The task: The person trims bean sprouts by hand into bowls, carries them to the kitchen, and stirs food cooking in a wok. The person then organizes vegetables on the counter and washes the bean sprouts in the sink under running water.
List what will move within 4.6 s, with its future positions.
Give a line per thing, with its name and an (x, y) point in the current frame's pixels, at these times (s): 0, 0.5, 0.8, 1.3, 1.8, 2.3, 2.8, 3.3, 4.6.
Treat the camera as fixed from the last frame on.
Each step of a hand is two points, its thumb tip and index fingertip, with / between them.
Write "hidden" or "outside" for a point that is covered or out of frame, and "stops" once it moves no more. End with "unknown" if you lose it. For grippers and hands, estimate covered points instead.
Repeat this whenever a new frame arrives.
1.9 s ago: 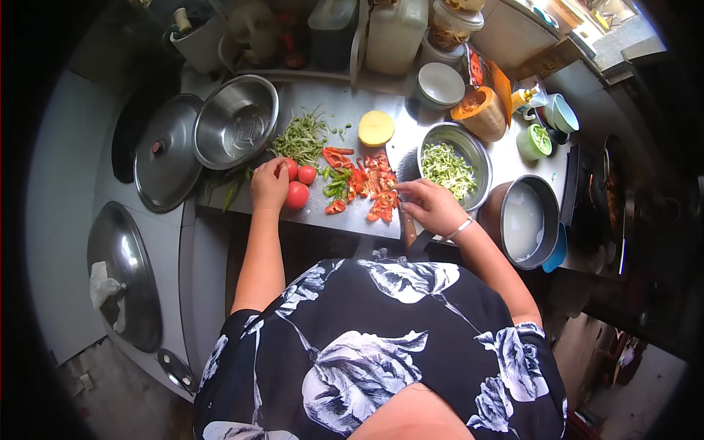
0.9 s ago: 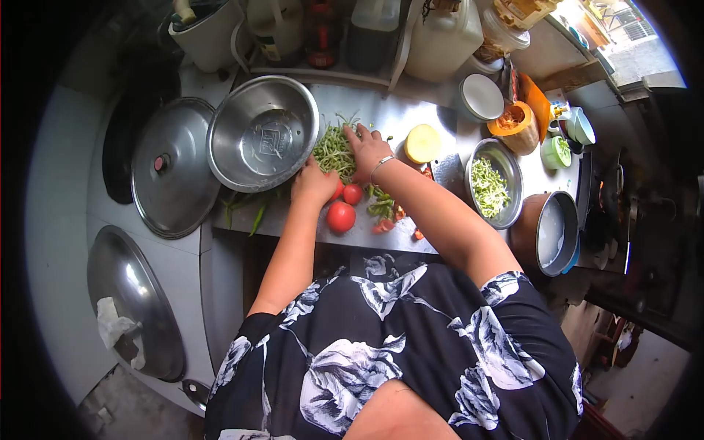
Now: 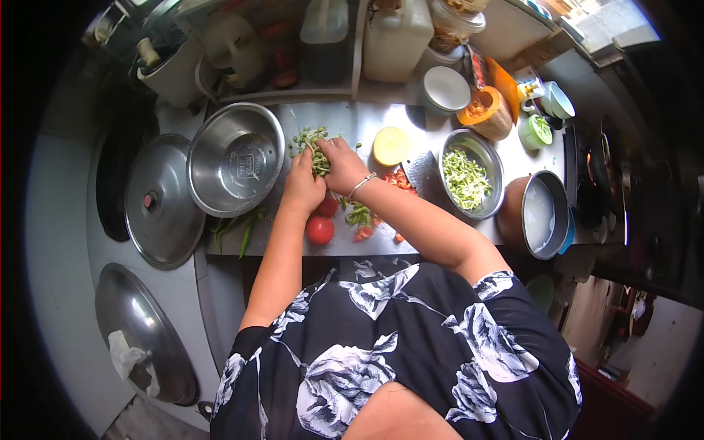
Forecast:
large bunch of bean sprouts: (315, 153) (466, 160) (465, 178) stops
small handful of sprout scraps: hidden (307, 155) (307, 155) (307, 155) (307, 155) (307, 155) (308, 161) (308, 181) (334, 172)
red tomato: (306, 204) (306, 204) (306, 204) (300, 206) (287, 212) hidden hidden hidden (280, 213)
left hand: (317, 175)/(307, 145) (461, 181)/(466, 152) (398, 168)/(397, 159) (304, 203)/(301, 196) (292, 214)/(286, 204) (296, 211)/(297, 206) (299, 192)/(297, 192) (307, 193)/(295, 179) (331, 176)/(332, 163)
right hand: (323, 173)/(318, 141) (473, 180)/(481, 153) (471, 192)/(474, 172) (362, 209)/(353, 200) (330, 194)/(316, 185) (348, 163)/(346, 147) (322, 150)/(311, 138) (306, 165)/(290, 155) (333, 151)/(319, 160)

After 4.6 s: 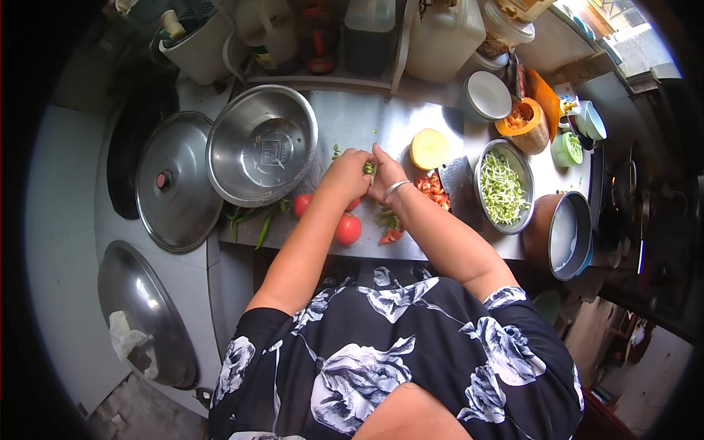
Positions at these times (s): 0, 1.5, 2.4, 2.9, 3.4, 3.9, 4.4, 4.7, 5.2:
steel bowl of bean sprouts: (504, 187) (504, 187) (504, 187) (504, 187) (504, 187) (504, 187) (508, 191) (520, 234) (583, 316)
small handful of sprout scraps: (368, 168) (574, 220) (561, 234) (561, 234) (561, 234) (561, 234) (561, 234) (561, 234) hidden
left hand: (367, 175)/(369, 160) (335, 188)/(335, 183) (508, 187)/(518, 178) (494, 205)/(497, 196) (391, 237)/(386, 233) (371, 245)/(366, 242) (339, 256)/(335, 255) (357, 212)/(352, 209) (518, 227)/(510, 224)
right hand: (371, 146)/(354, 154) (584, 224)/(582, 222) (594, 270)/(594, 264) (596, 272)/(594, 271) (603, 248)/(602, 244) (512, 242)/(502, 236) (511, 230)/(506, 229) (527, 274)/(520, 270) (565, 343)/(564, 339)

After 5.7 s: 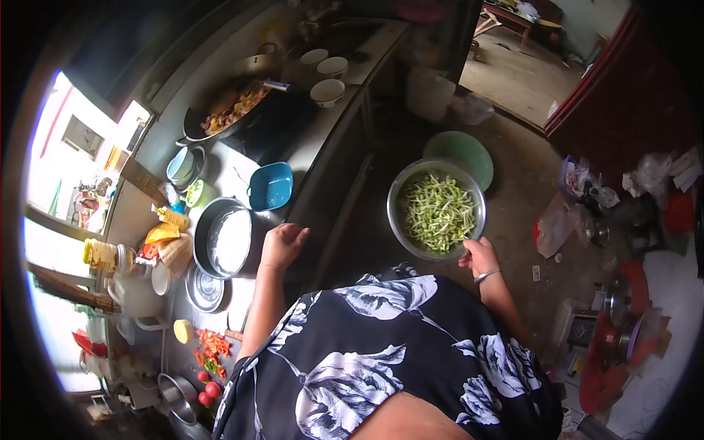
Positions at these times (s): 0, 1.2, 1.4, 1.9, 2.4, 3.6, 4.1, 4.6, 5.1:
steel bowl of bean sprouts: (437, 209) (460, 75) (445, 50) (372, 15) (339, 13) (340, 23) (338, 22) (338, 27) (336, 43)
left hand: (305, 231)/(299, 232) (427, 88)/(436, 75) (419, 65)/(422, 53) (363, 35)/(357, 26) (334, 28)/(327, 22) (347, 36)/(339, 34) (346, 35)/(339, 33) (333, 36)/(327, 31) (352, 33)/(334, 25)
right hand: (464, 240)/(463, 241) (481, 103)/(478, 106) (468, 69)/(467, 74) (404, 22)/(402, 31) (368, 13)/(367, 16) (330, 13)/(325, 14) (348, 22)/(349, 21) (354, 30)/(353, 31) (356, 41)/(354, 41)

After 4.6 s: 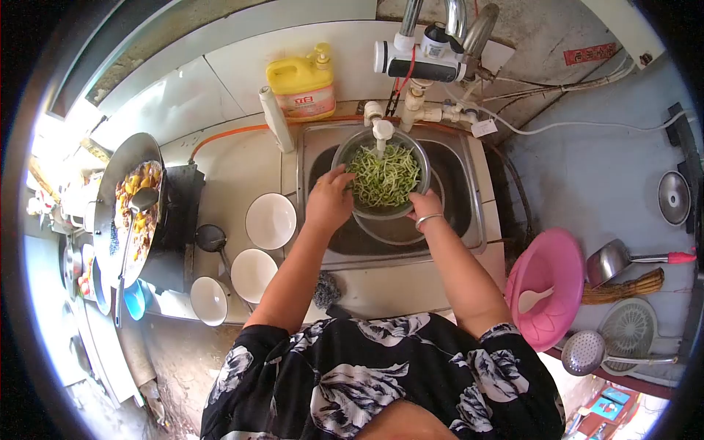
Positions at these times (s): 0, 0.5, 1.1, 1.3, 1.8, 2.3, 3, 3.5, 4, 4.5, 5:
steel bowl of bean sprouts: (382, 173) (364, 186) (370, 189) (372, 191) (373, 190) (379, 198) (378, 187) (374, 189) (377, 194) (379, 199) (383, 200)
left hand: (342, 193)/(345, 172) (386, 208)/(380, 161) (379, 187)/(383, 158) (355, 166)/(350, 150) (339, 186)/(333, 192) (346, 196)/(342, 204) (345, 190)/(343, 195) (338, 190)/(339, 193) (341, 196)/(342, 198) (344, 202)/(343, 205) (348, 201)/(346, 204)
right hand: (408, 193)/(410, 190) (395, 209)/(396, 203) (398, 207)/(398, 200) (399, 209)/(398, 204) (391, 189)/(406, 157) (367, 204)/(367, 179) (367, 193)/(386, 160) (375, 199)/(365, 175) (375, 187)/(371, 169) (376, 206)/(363, 184) (373, 219)/(374, 179)

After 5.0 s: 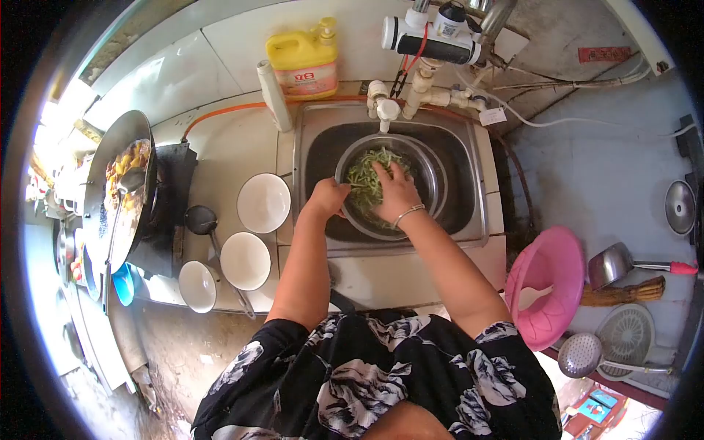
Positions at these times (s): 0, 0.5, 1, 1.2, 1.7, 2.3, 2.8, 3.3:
steel bowl of bean sprouts: (387, 187) (383, 178) (390, 179) (392, 179) (391, 180) (384, 197) (374, 244) (351, 272)
left hand: (348, 185)/(346, 188) (347, 177)/(345, 182) (353, 179)/(350, 182) (356, 177)/(354, 183) (353, 178)/(351, 183) (344, 192)/(342, 196) (332, 229)/(327, 235) (299, 258)/(297, 255)
right hand: (375, 207)/(378, 163) (376, 200)/(371, 168) (379, 179)/(386, 156) (388, 180)/(382, 158) (385, 117)/(376, 103) (408, 148)/(418, 121) (417, 248)/(421, 240) (403, 275)/(405, 260)

